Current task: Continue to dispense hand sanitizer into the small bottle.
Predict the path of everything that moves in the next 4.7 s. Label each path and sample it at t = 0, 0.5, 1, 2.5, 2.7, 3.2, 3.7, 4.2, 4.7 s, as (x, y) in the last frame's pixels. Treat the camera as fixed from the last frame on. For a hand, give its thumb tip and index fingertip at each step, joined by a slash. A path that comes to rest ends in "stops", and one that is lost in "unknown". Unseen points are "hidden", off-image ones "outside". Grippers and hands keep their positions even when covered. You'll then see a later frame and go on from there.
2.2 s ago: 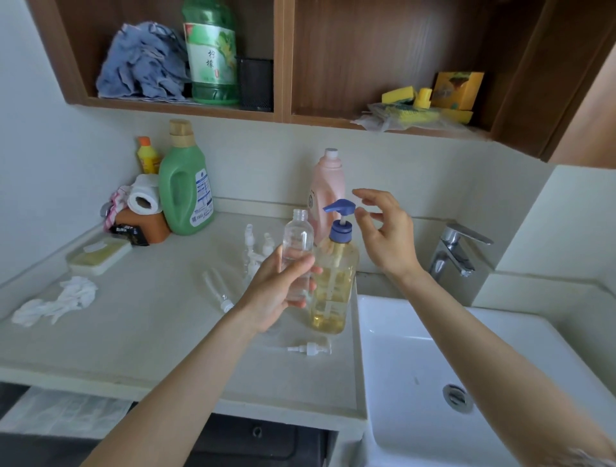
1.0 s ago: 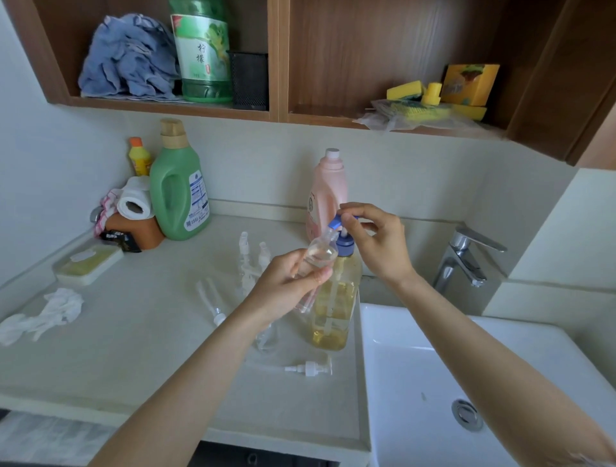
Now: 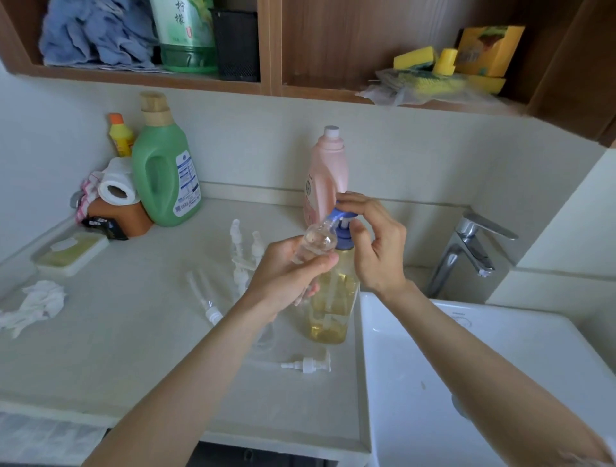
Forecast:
small clear plastic bottle: (314, 250) (309, 254) (307, 265) (313, 266) (319, 258) (314, 265) (314, 271) (314, 264) (237, 328)
left hand: (333, 256)/(330, 258) (331, 255)/(328, 255) (332, 261)/(332, 256) (338, 252)/(337, 246) (342, 245)/(343, 240) (338, 257)/(337, 251) (349, 260)/(340, 259) (338, 261)/(336, 254) (261, 338)/(257, 306)
right hand: (362, 214)/(339, 205) (354, 225)/(336, 212) (347, 236)/(331, 219) (350, 235)/(331, 220) (353, 226)/(333, 209) (352, 238)/(330, 219) (355, 237)/(332, 221) (364, 218)/(340, 200) (306, 345)/(296, 329)

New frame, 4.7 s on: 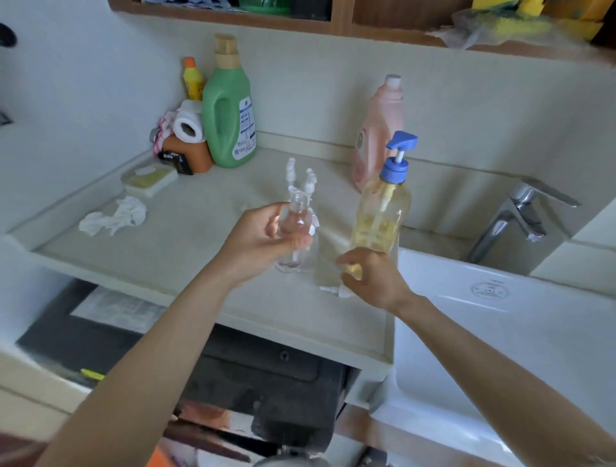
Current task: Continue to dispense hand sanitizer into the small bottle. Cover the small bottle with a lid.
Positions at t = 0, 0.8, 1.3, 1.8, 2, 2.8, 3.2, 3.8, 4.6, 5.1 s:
small clear plastic bottle: (295, 229) (285, 283) (288, 279) (288, 285) (285, 289) (290, 290) (296, 293) (298, 294) (227, 257) (214, 236)
white pump cap with tube: (341, 291) (370, 246) (346, 216) (290, 249) (291, 255) (296, 258) (300, 271) (301, 268) (222, 226) (206, 205)
left hand: (315, 237)/(312, 217) (300, 266)/(301, 253) (300, 269)/(304, 258) (305, 268)/(309, 264) (305, 271)/(308, 260) (310, 277)/(310, 270) (315, 282)/(317, 267) (319, 284)/(319, 270) (239, 248)/(235, 238) (210, 229)/(178, 204)
right hand: (344, 272)/(337, 258) (354, 249)/(355, 240) (332, 225)/(332, 215) (290, 258)/(277, 251) (275, 257)/(289, 245) (289, 272)/(293, 258) (282, 259)/(308, 253) (293, 261)/(314, 255) (298, 227)/(292, 214) (248, 260)/(249, 238)

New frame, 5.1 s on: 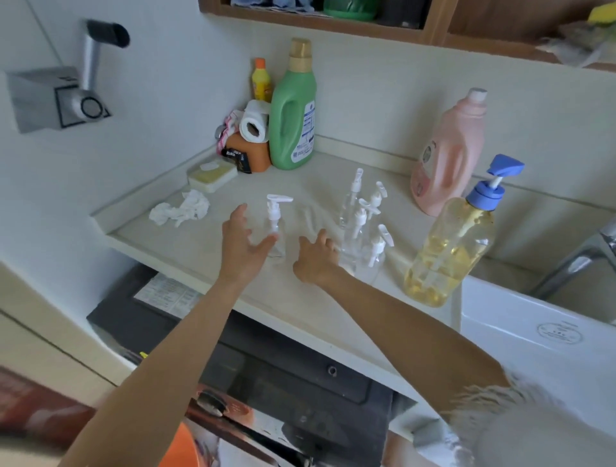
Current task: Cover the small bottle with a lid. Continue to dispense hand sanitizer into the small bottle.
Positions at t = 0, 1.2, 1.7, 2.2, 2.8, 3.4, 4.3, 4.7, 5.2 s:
small clear plastic bottle: (312, 223) (359, 302) (368, 299) (357, 307) (337, 260) (424, 211) (418, 213) (429, 206) (424, 222)
white pump cap with tube: hidden (400, 298) (414, 297) (424, 304) (413, 329) stops
left hand: (275, 233)/(246, 204) (376, 319)/(381, 291) (389, 315)/(392, 289) (385, 321)/(384, 295) (390, 262)/(367, 244) (480, 220)/(468, 196) (468, 217)/(455, 207) (483, 213)/(468, 191) (473, 222)/(468, 215)
right hand: (304, 267)/(305, 244) (387, 301)/(388, 297) (401, 300)/(399, 293) (414, 316)/(419, 304) (434, 283)/(431, 275) (517, 165)/(495, 163) (510, 189)/(483, 178) (522, 164)/(493, 159) (498, 197)/(476, 180)

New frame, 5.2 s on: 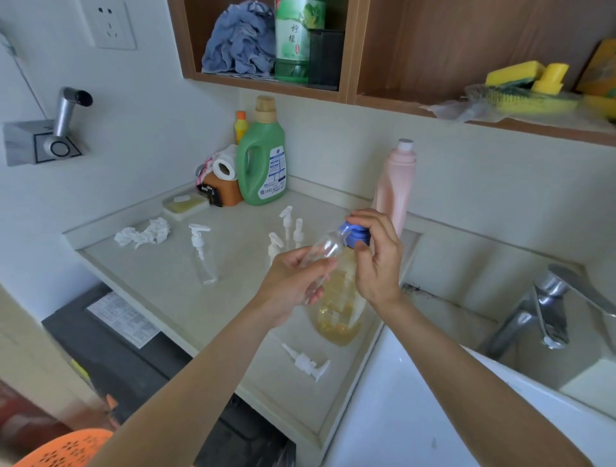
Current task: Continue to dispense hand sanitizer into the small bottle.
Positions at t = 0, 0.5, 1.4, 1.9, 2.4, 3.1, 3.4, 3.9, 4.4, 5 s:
left hand: (336, 259)/(337, 252) (338, 242)/(344, 247) (328, 234)/(343, 241) (332, 245)/(338, 248) (335, 238)/(345, 244) (335, 241)/(347, 245) (336, 244)/(345, 246) (337, 245)/(345, 252) (340, 246)/(344, 255) (343, 237)/(348, 248)
right hand: (362, 237)/(348, 220) (370, 216)/(353, 206) (371, 219)/(352, 205) (364, 232)/(347, 224) (372, 216)/(352, 203) (374, 222)/(355, 199) (371, 231)/(356, 204) (376, 219)/(355, 205) (377, 220)/(356, 213) (375, 208)/(352, 203)

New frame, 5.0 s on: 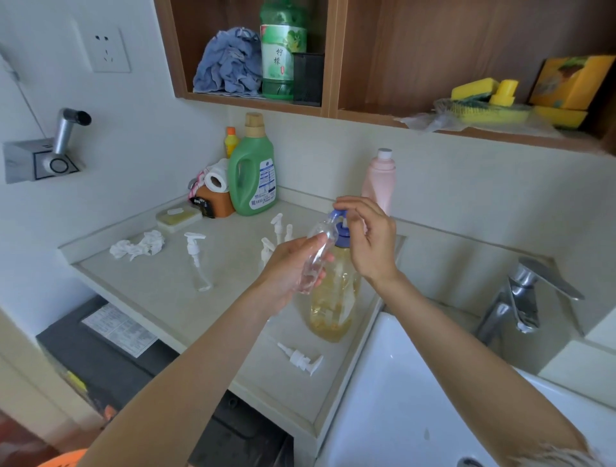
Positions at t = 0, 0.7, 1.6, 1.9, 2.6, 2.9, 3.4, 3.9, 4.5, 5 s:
small clear plastic bottle: (317, 255) (315, 257) (315, 257) (314, 261) (319, 260) (317, 269) (317, 258) (314, 268) (286, 225) (328, 226)
left hand: (329, 235)/(334, 247) (329, 243)/(326, 247) (323, 237)/(331, 240) (324, 243)/(330, 245) (328, 242)/(339, 242) (327, 249)/(336, 250) (328, 239)/(337, 244) (326, 250)/(334, 255) (282, 200)/(312, 190) (345, 232)/(339, 194)
right hand: (357, 209)/(337, 206) (355, 214)/(336, 205) (357, 207)/(336, 205) (353, 224)/(334, 214) (361, 218)/(338, 207) (355, 231)/(335, 221) (361, 216)/(337, 206) (348, 235)/(331, 224) (333, 238)/(318, 233) (304, 265)/(311, 240)

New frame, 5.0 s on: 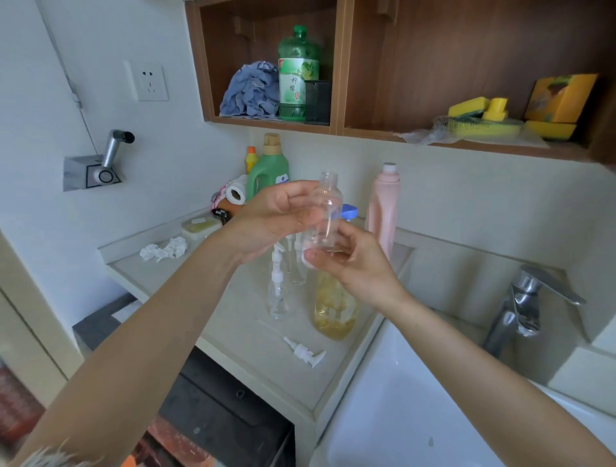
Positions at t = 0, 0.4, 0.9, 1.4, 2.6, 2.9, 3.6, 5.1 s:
small clear plastic bottle: (322, 218) (335, 222) (321, 237) (301, 262) (308, 254) (309, 247) (311, 246) (353, 262)
yellow sanitizer bottle with blue pump: (337, 285) (337, 285) (337, 285) (337, 285) (333, 277) (333, 276) (331, 277) (323, 271)
left hand: (331, 216)/(333, 192) (295, 201)/(311, 205) (319, 232)/(328, 224) (316, 255)/(313, 242) (319, 255)/(321, 247) (318, 246)/(324, 236) (308, 248)/(319, 238) (347, 202)/(357, 200)
right hand: (302, 251)/(309, 231) (318, 253)/(323, 237) (314, 269)/(310, 249) (349, 209)/(344, 199) (351, 227)/(333, 216) (352, 217)/(338, 209) (354, 214)/(338, 209) (339, 268)/(361, 244)

